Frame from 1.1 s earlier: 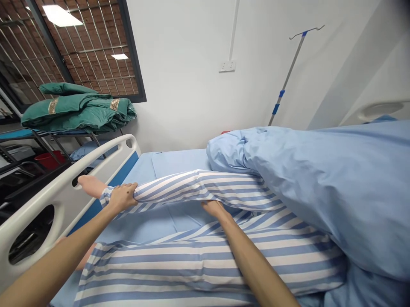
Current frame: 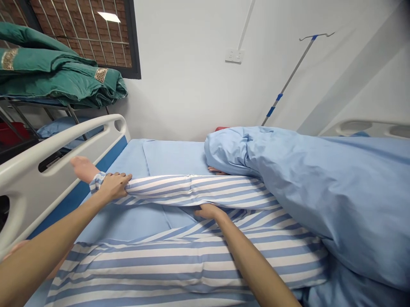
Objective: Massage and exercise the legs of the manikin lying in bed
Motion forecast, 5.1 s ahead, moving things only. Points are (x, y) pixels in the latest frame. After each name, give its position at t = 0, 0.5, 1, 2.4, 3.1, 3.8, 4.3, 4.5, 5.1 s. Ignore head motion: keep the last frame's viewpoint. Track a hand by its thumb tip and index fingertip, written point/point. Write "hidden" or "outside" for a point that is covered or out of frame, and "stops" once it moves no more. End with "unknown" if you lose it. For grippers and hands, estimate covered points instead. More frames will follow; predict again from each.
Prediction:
manikin's right leg in striped pajamas: (191, 189) (189, 190) (190, 195) (179, 200) (180, 199) (182, 201) (186, 199) stops
manikin's left leg in striped pajamas: (199, 269) (199, 269) (199, 269) (199, 269) (199, 269) (199, 269) (199, 269) (198, 258) (203, 250)
left hand: (126, 189)/(130, 182) (128, 191)/(131, 183) (129, 198)/(132, 191) (127, 203)/(134, 191) (117, 189)/(119, 189) (115, 201)/(127, 194) (113, 284)/(131, 241) (103, 276)/(122, 245) (77, 272)/(96, 250)
right hand: (196, 214)/(193, 201) (193, 215)/(188, 209) (190, 207)/(192, 210) (177, 188)/(177, 187) (175, 192)/(175, 185) (181, 205)/(180, 191) (214, 261)/(210, 257) outside (206, 306)/(205, 285)

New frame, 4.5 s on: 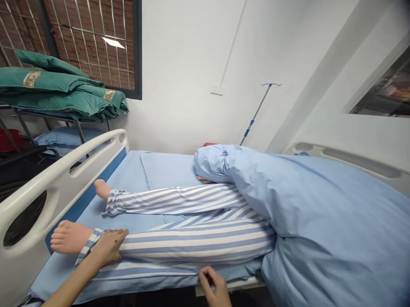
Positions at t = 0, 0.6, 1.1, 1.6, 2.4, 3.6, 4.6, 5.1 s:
manikin's left leg in striped pajamas: (189, 244) (193, 233) (204, 228) (210, 225) (198, 235) (218, 218) (199, 239) (215, 218)
left hand: (117, 254)/(130, 233) (114, 234)/(123, 224) (125, 243)/(136, 222) (148, 250)/(153, 227) (117, 238)/(133, 217) (160, 246)/(162, 224) (117, 245)/(131, 224) (150, 240)/(153, 219)
right hand: (199, 273)/(199, 281) (194, 265)/(193, 255) (219, 261)/(219, 248) (229, 254)/(228, 242) (206, 258)/(208, 256) (238, 245)/(239, 237) (207, 261)/(209, 255) (235, 245)/(237, 241)

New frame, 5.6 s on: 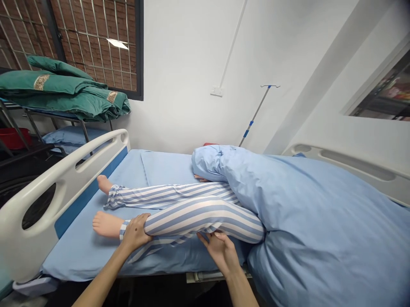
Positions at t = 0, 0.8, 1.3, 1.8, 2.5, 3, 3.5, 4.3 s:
manikin's left leg in striped pajamas: (205, 215) (190, 231) (188, 232) (185, 232) (183, 235) (182, 235) (178, 233) (175, 236)
left hand: (148, 234)/(152, 217) (111, 233)/(122, 221) (108, 232)/(120, 222) (109, 230)/(122, 219) (108, 236)/(123, 224) (108, 240)/(123, 224) (127, 231)/(131, 220) (127, 227)/(129, 226)
right hand: (216, 233)/(217, 229) (195, 245)/(196, 243) (189, 246)/(191, 245) (188, 246)/(189, 246) (173, 276)/(170, 270) (174, 233)/(171, 227) (174, 223)/(172, 223) (141, 223)/(143, 226)

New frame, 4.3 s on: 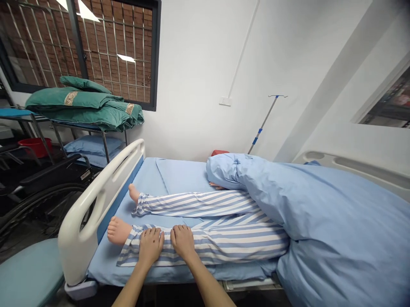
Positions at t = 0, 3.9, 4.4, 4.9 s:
manikin's right leg in striped pajamas: (197, 204) (202, 206) (208, 206) (202, 205)
right hand: (174, 230)/(175, 233) (146, 218)/(145, 216) (149, 222)/(145, 213) unknown

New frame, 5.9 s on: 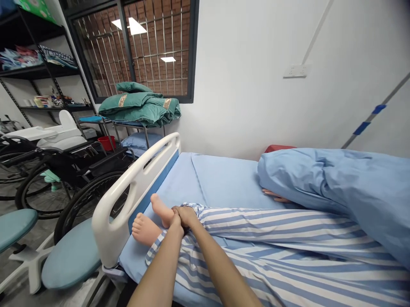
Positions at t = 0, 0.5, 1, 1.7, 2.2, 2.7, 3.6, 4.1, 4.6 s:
manikin's right leg in striped pajamas: (258, 224) (253, 222) (249, 220) (254, 223) (248, 221) (252, 222) (248, 219) (252, 221) (263, 227)
left hand: (140, 218)/(144, 214) (141, 219)/(145, 215) (141, 219)/(143, 214) (141, 218)/(143, 213) (140, 219)/(144, 215) (140, 219)/(143, 214) (139, 219)/(143, 216) (140, 218)/(141, 216) (173, 231)/(166, 222)

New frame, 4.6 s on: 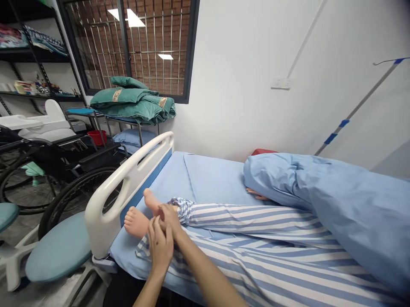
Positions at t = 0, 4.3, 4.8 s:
left hand: (164, 223)/(158, 215) (158, 224)/(164, 237) unknown
right hand: (158, 217)/(157, 209) (159, 240)/(159, 236) (157, 236)/(160, 226)

